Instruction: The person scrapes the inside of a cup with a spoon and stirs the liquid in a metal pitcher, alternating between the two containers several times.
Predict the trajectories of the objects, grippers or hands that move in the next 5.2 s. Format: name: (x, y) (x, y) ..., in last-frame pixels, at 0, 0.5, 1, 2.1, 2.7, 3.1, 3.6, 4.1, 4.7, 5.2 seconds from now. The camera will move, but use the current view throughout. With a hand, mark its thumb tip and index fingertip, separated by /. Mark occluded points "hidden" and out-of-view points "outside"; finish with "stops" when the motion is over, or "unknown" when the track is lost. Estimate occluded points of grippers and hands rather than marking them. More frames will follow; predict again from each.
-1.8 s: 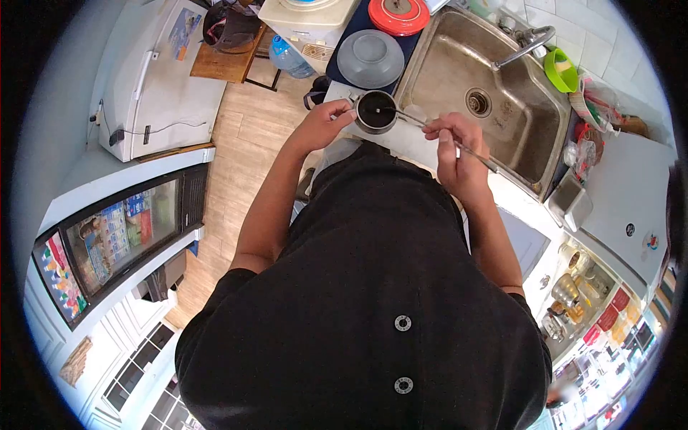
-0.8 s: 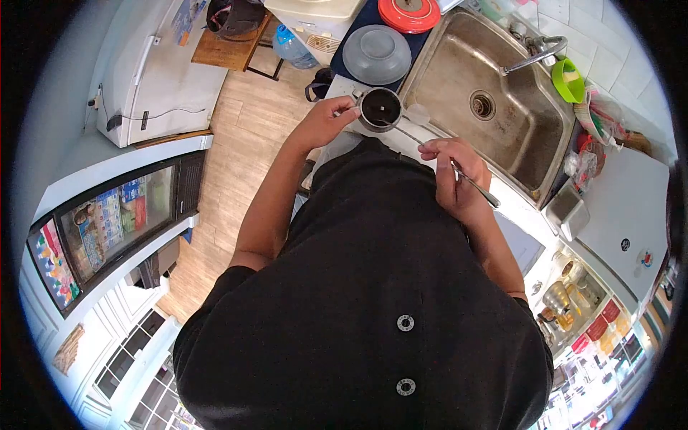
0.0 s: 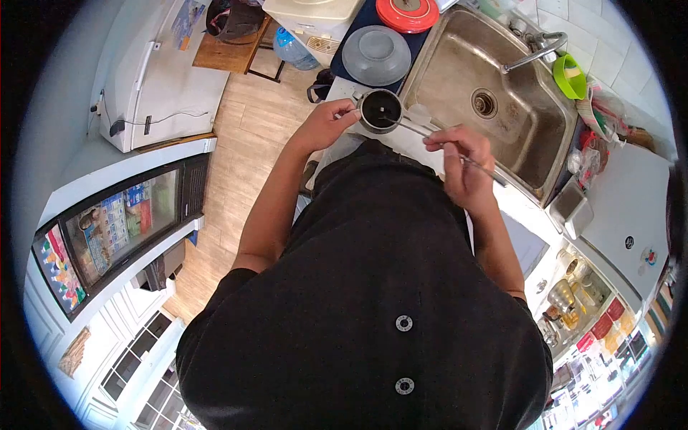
small steel coffee filter cup: (381, 111) (380, 111) (380, 111) (380, 111) (380, 111) (380, 111) (380, 111) (380, 110) (379, 112) (422, 88)
long twisted bar spoon: (443, 145) (440, 150) (440, 154) (430, 143) (436, 139) (425, 152) (435, 143) (432, 138) (447, 133) (512, 131)
left hand: (359, 115)/(350, 122) (359, 117)/(353, 122) (359, 117)/(353, 123) (359, 116)/(352, 122) (360, 116)/(352, 123) (359, 116)/(353, 122) (359, 116)/(354, 122) (360, 116)/(354, 123) (357, 117)/(354, 128) (394, 89)/(389, 101)
right hand: (445, 144)/(441, 132) (445, 150)/(435, 148) (442, 154)/(438, 149) (429, 143)/(423, 139) (433, 145)/(429, 134) (421, 151)/(416, 139) (428, 142)/(426, 135) (429, 137)/(423, 130) (449, 132)/(446, 121) (531, 143)/(533, 125)

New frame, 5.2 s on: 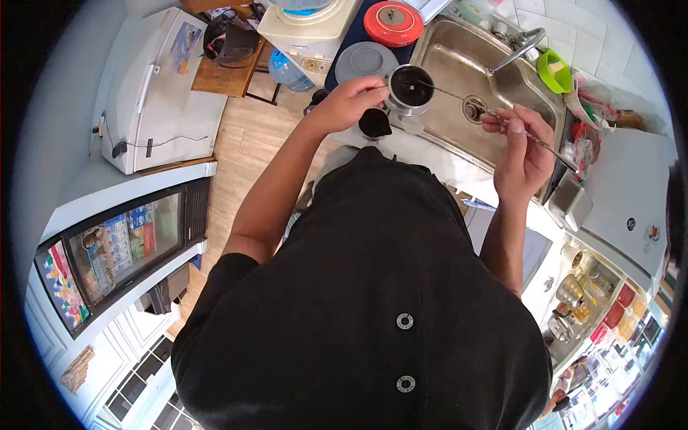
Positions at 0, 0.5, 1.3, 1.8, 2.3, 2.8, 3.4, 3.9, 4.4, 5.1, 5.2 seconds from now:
small steel coffee filter cup: (411, 89) (433, 78) (387, 98) (377, 114) stops
long twisted bar spoon: (496, 115) (493, 107) (469, 118) (442, 127) (434, 128) (421, 122) (419, 130) (420, 132) stops
left hand: (385, 93)/(382, 104) (415, 76)/(408, 86) (362, 99)/(358, 110) (354, 116)/(347, 123) (354, 119)/(348, 122) (355, 119)/(351, 120) (355, 119)/(348, 123) (354, 121)/(349, 125) (355, 118)/(351, 121) (348, 113)/(353, 105) (347, 118)/(352, 112)
right hand: (515, 123)/(515, 106) (502, 110)/(499, 102) (488, 122)/(485, 107) (454, 128)/(450, 116) (443, 128)/(440, 116) (433, 124)/(427, 111) (423, 134)/(415, 120) (427, 139)/(420, 124) stops

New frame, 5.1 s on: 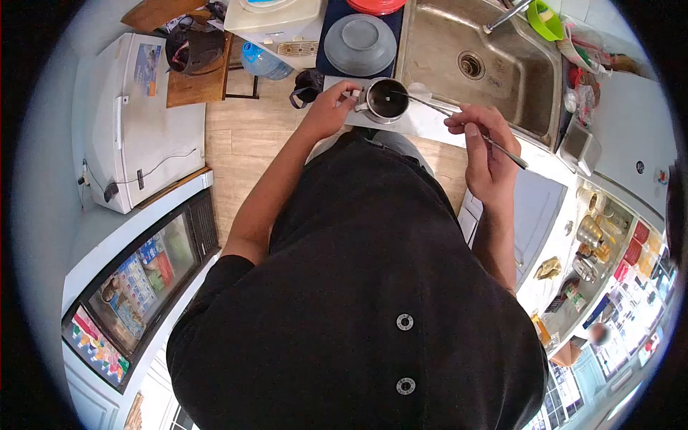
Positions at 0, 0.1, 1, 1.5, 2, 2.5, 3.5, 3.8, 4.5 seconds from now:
small steel coffee filter cup: (387, 100) (387, 100) (381, 108) (399, 121) (480, 175) (524, 220) (584, 241) (587, 249) (591, 250)
long twisted bar spoon: (459, 120) (461, 122) (449, 134) (484, 163) (536, 240) (547, 274) (590, 276) stops
steel pitcher with handle: (380, 114) (379, 113) (374, 119) (392, 131) (476, 182) (525, 228) (590, 245) (594, 255) (599, 258)
left hand: (355, 100)/(357, 90) (354, 105)/(357, 97) (361, 120)/(358, 131) (374, 128)/(367, 138) (448, 168)/(439, 174) (497, 206)/(486, 206) (564, 220)/(557, 217) (570, 227)/(564, 226) (571, 225)/(566, 225)
right hand: (468, 125)/(459, 110) (468, 126)/(461, 109) (454, 135)/(448, 117) (489, 164)/(493, 143) (533, 236)/(543, 225) (546, 263)/(555, 258) (592, 264)/(596, 260) (592, 270)/(595, 267) (592, 272)/(593, 270)

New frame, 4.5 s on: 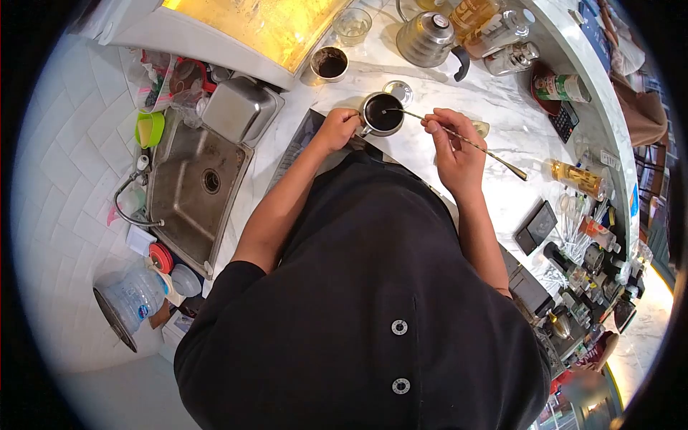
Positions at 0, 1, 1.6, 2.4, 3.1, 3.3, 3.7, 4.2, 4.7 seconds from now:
long twisted bar spoon: (456, 135) (467, 111) (465, 110) (459, 187) (442, 180) (434, 171) (415, 136) (434, 111) (476, 106)
paper cup of coffee grounds: (329, 64) (329, 65) (332, 106) (344, 149) (331, 151) (323, 150) (325, 144) (347, 129) (309, 111)
left hand: (359, 121)/(358, 131) (349, 75)/(312, 55) (355, 117)/(315, 82) (360, 133)/(309, 126) (379, 148)/(296, 134) (371, 145)/(286, 131) (364, 150)/(296, 119) (369, 152)/(332, 104) (338, 127)/(300, 94)
right hand: (431, 124)/(435, 112) (466, 105)/(471, 98) (486, 107)/(492, 92) (439, 177)/(453, 172) (422, 174)/(433, 165) (420, 164)/(433, 151) (427, 129)/(434, 108) (447, 103)/(450, 87) (483, 102)/(487, 92)

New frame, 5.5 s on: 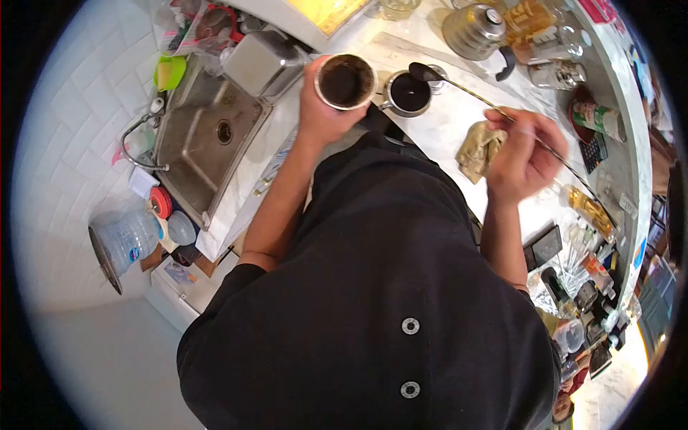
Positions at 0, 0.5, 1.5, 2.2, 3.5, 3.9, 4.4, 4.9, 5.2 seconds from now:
long twisted bar spoon: (516, 123) (476, 142) (468, 123) (467, 90) (515, 105) (484, 125) (466, 149) (468, 151) (467, 143)
paper cup of coffee grounds: (345, 83) (358, 100) (361, 105) (363, 92) (359, 69) (353, 91) (349, 103) stops
left hand: (365, 101)/(333, 58) (385, 114)/(344, 63) (387, 120)/(347, 71) (381, 116)/(351, 64) (378, 84)/(341, 46) (383, 100)/(319, 63) (385, 110)/(316, 75) (390, 114)/(322, 78) (389, 114)/(322, 79)
right hand: (523, 122)/(535, 112) (460, 131)/(482, 117) (450, 112)/(461, 96) (485, 84)/(488, 69) (534, 109)/(539, 90) (473, 116)/(472, 99) (436, 129)/(438, 121) (433, 132)/(434, 123) (440, 128)/(440, 112)

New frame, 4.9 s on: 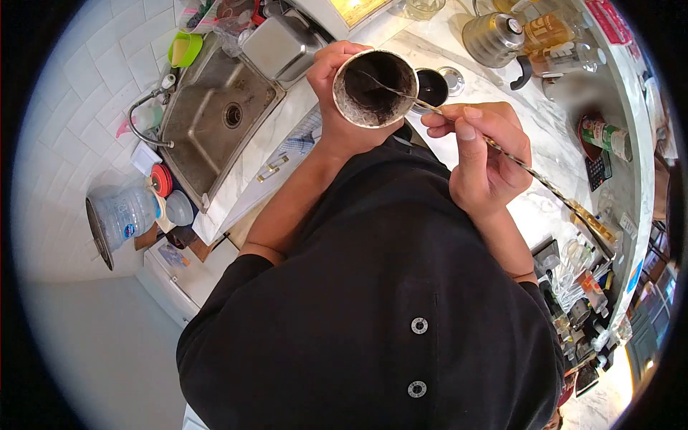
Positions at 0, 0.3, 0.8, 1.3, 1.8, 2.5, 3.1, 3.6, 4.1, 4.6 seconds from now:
long twisted bar spoon: (490, 141) (490, 134) (489, 137) (490, 117) (491, 121) (492, 118) (492, 95) (518, 111) (510, 115) (492, 128)
paper cup of coffee grounds: (374, 88) (374, 89) (376, 97) (383, 92) (380, 89) (379, 90) (391, 79) (375, 43) (391, 39) (394, 40)
left hand: (410, 104)/(349, 59) (409, 105)/(349, 61) (412, 112)/(349, 71) (406, 103)/(355, 64) (407, 102)/(352, 61) (412, 106)/(358, 63) (404, 96)/(370, 50) (392, 64)/(364, 28) (403, 57)/(376, 24) (405, 60)/(380, 25)
right hand: (457, 120)/(461, 110) (464, 118)/(466, 101) (472, 125)/(470, 107) (487, 110)/(488, 90) (474, 106)/(478, 87) (475, 106)/(476, 89) (511, 93)/(510, 79) (532, 112)/(533, 103) (506, 105)/(508, 94) (475, 111)/(478, 96)

